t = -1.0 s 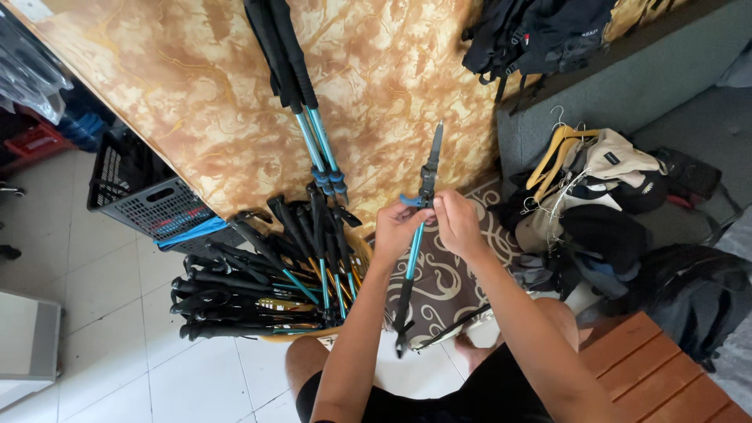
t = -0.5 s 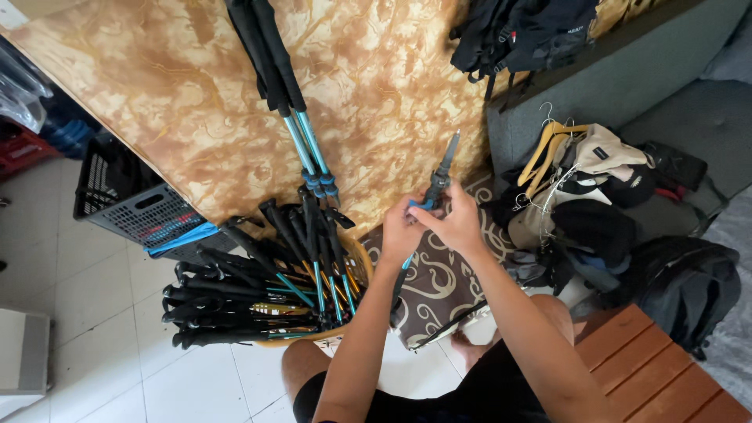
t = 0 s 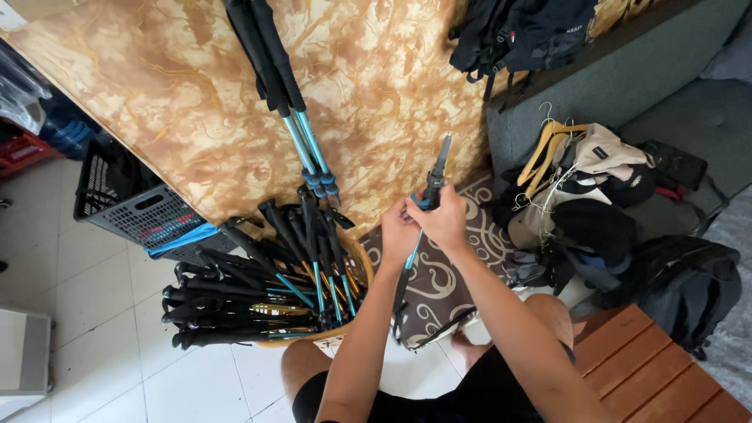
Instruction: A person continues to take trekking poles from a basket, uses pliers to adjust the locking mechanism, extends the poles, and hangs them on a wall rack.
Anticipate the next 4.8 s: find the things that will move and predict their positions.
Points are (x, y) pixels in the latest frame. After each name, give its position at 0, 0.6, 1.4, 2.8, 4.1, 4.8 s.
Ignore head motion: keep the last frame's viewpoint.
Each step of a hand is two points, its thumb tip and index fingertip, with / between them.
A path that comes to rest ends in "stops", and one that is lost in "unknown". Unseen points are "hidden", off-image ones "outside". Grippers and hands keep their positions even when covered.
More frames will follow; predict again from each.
blue trekking pole with black grip: (417, 241) (416, 243) (417, 244) (419, 171) (400, 221) (375, 220)
left hand: (436, 212)/(428, 197) (430, 213)/(424, 198) (421, 214)/(418, 202) (432, 231)/(425, 208) (406, 153)/(395, 138) (377, 144)/(353, 121)
right hand: (407, 201)/(428, 195) (401, 197)/(422, 193) (395, 192)/(415, 201) (402, 206)/(409, 196) (385, 205)/(388, 189) (378, 158)/(378, 139)

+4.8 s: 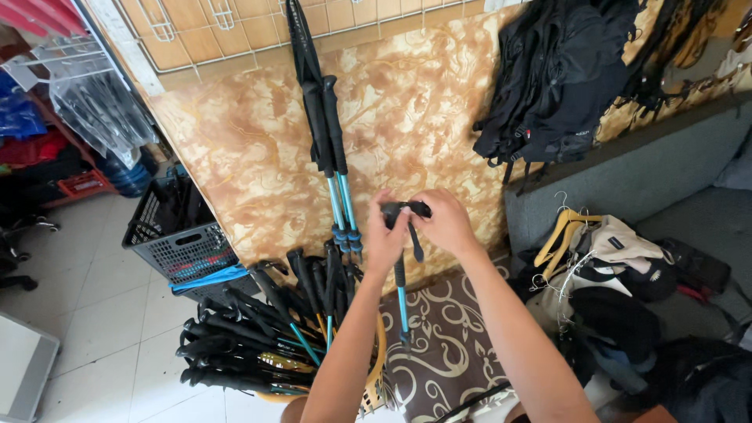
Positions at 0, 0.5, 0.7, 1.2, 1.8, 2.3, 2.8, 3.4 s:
blue trekking pole with black grip: (399, 276) (381, 279) (378, 273) (378, 279) (364, 267) (358, 246) (330, 189) (324, 150)
left hand: (409, 210)/(391, 190) (398, 210)/(394, 210) (388, 204)/(385, 200) (353, 186)/(352, 179) (334, 176)/(328, 168) (341, 143)/(324, 127) (307, 62)/(299, 48) outside
right hand: (407, 223)/(409, 207) (402, 179)/(403, 169) (379, 173)/(377, 167) (354, 194)/(346, 180) (355, 186)/(353, 167) (327, 143)/(332, 123) (305, 60)/(310, 46) outside

